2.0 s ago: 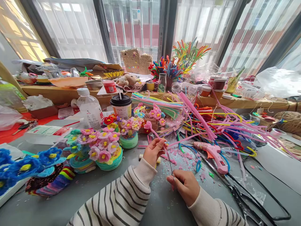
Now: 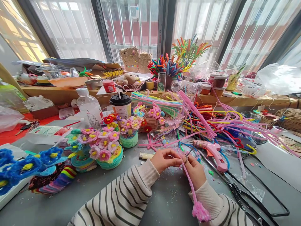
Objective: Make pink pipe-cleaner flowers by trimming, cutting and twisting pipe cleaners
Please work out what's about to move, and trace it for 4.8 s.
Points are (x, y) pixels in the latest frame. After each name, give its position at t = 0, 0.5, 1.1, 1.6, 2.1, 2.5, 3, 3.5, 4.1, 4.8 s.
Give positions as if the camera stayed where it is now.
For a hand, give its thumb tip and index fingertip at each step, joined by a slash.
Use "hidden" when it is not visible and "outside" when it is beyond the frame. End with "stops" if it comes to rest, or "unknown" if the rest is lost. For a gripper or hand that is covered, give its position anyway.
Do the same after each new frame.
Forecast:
pink pipe-cleaner flower with stem: (192, 188) (187, 191) (177, 179) (175, 176) (181, 188) (179, 186) (178, 181) (171, 170) (171, 170) (176, 171)
small silver scissors: (187, 156) (186, 156) (183, 159) (191, 155) (194, 153) (194, 152) (195, 152) (180, 167) (179, 166) (179, 163)
left hand: (183, 162)/(179, 160) (182, 162)/(179, 154) (175, 150)/(173, 146) (178, 153)/(176, 155) (184, 172)/(183, 170) (185, 176)/(181, 172) (183, 165)/(177, 163) (178, 155)/(170, 147) (179, 157)/(170, 151) (181, 155)/(176, 164)
right hand: (181, 157)/(179, 160) (179, 158)/(179, 162) (177, 161)/(174, 167) (185, 154)/(183, 162) (186, 153)/(182, 156) (186, 153)/(181, 154) (188, 152)/(182, 154) (180, 174)/(172, 178) (175, 171)/(178, 181) (177, 168)/(179, 179)

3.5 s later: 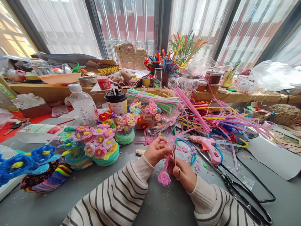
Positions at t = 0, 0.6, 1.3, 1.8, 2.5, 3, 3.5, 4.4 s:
pink pipe-cleaner flower with stem: (166, 165) (166, 165) (171, 165) (170, 167) (171, 170) (172, 171) (171, 169) (167, 172)
small silver scissors: (175, 161) (174, 161) (175, 158) (173, 157) (175, 158) (175, 156) stops
left hand: (173, 150)/(166, 143) (174, 152)/(166, 146) (176, 151)/(171, 159) (175, 150)/(170, 159) (176, 152)/(170, 161) (176, 152)/(171, 162) (176, 152)/(171, 161) (172, 150)/(168, 161)
right hand: (174, 168)/(168, 173) (170, 166)/(174, 176) (172, 163)/(174, 173) (169, 163)/(177, 173) (170, 163)/(173, 174) (171, 163)/(173, 174) (171, 162)/(176, 175) (170, 163)/(178, 176)

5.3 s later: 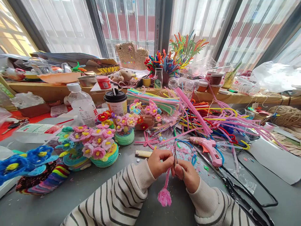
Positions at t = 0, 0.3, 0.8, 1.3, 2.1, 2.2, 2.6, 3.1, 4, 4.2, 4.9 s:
left hand: (175, 158)/(169, 167) (173, 157)/(167, 166) (175, 158)/(170, 167) (175, 158)/(170, 167) (178, 161)/(173, 170) (178, 160)/(173, 170) (179, 162)/(175, 171) (179, 163)/(175, 173) (178, 164)/(177, 173) (178, 164)/(176, 173) (174, 153)/(171, 166)

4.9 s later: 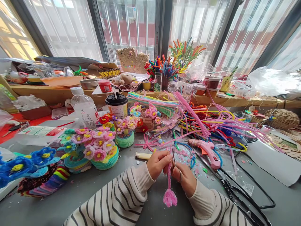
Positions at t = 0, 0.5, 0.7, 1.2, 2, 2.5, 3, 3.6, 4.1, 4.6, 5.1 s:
pink pipe-cleaner flower with stem: (169, 180) (169, 180) (169, 179) (169, 177) (171, 179) (170, 182) (171, 186) (175, 171) (169, 177) (175, 172) (171, 157)
small silver scissors: (174, 161) (173, 162) (173, 161) (174, 160) (176, 159) (177, 158) (179, 157) (180, 154) (192, 153) (199, 148) (185, 152)
left hand: (173, 155)/(170, 167) (174, 157)/(169, 168) (173, 156)/(169, 167) (174, 155)/(170, 167) (176, 157)/(172, 170) (177, 159)/(175, 173) (179, 162)/(178, 175) (174, 153)/(175, 161) (176, 155)/(177, 165) (182, 172)/(183, 177) (174, 155)/(170, 148)
right hand: (175, 168)/(170, 178) (171, 170)/(169, 178) (170, 168)/(169, 178) (170, 167)/(170, 177) (173, 164)/(173, 176) (174, 162)/(176, 175) (176, 160)/(178, 174) (178, 158)/(177, 172) (200, 153)/(180, 158) (208, 147)/(193, 157) (192, 156)/(175, 152)

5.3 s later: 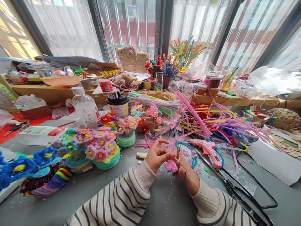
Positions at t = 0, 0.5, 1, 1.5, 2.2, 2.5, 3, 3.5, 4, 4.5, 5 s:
pink pipe-cleaner flower with stem: (173, 158) (173, 159) (173, 159) (174, 160) (176, 163) (176, 162) (174, 161) (176, 164) (176, 168) stops
small silver scissors: (179, 158) (176, 163) (176, 162) (176, 165) (179, 166) (179, 166) (177, 164) (179, 165) stops
left hand: (175, 155)/(168, 145) (177, 157)/(169, 148) (175, 156)/(170, 158) (176, 158)/(172, 161) (178, 160)/(171, 161) (179, 159)/(171, 161) (178, 158)/(170, 161) (179, 160)/(171, 164) (180, 163)/(173, 167) (179, 162)/(171, 166) (180, 165)/(171, 168)
right hand: (179, 169)/(166, 163) (178, 177)/(171, 178) (175, 176)/(171, 177) (170, 177)/(171, 174) (185, 173)/(164, 171) (184, 175)/(164, 171) (180, 175)/(169, 184) (185, 175)/(169, 185) (186, 177)/(170, 181) (184, 176)/(175, 182) (182, 174)/(176, 183)

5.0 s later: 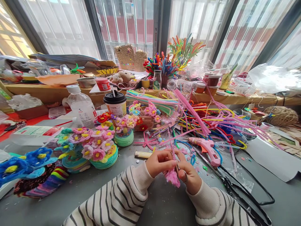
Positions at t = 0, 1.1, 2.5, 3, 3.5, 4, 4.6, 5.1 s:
pink pipe-cleaner flower with stem: (173, 168) (172, 169) (164, 154) (167, 151) (168, 153) (172, 150) stops
small silver scissors: (177, 164) (175, 162) (182, 156) (178, 159) (174, 161) (177, 155) (178, 160) (175, 162)
left hand: (178, 164)/(169, 167) (177, 165)/(169, 168) (167, 148)/(166, 154) (168, 147)/(170, 150) (169, 149)/(172, 154) (170, 149)/(169, 149) (172, 151)/(171, 149) (174, 155)/(170, 149)
right hand: (180, 173)/(174, 181) (179, 171)/(174, 184) (184, 163)/(175, 177) (176, 172)/(170, 172) (173, 175)/(169, 175) (173, 163)/(174, 171) (178, 171)/(169, 169) (171, 171)/(171, 174)

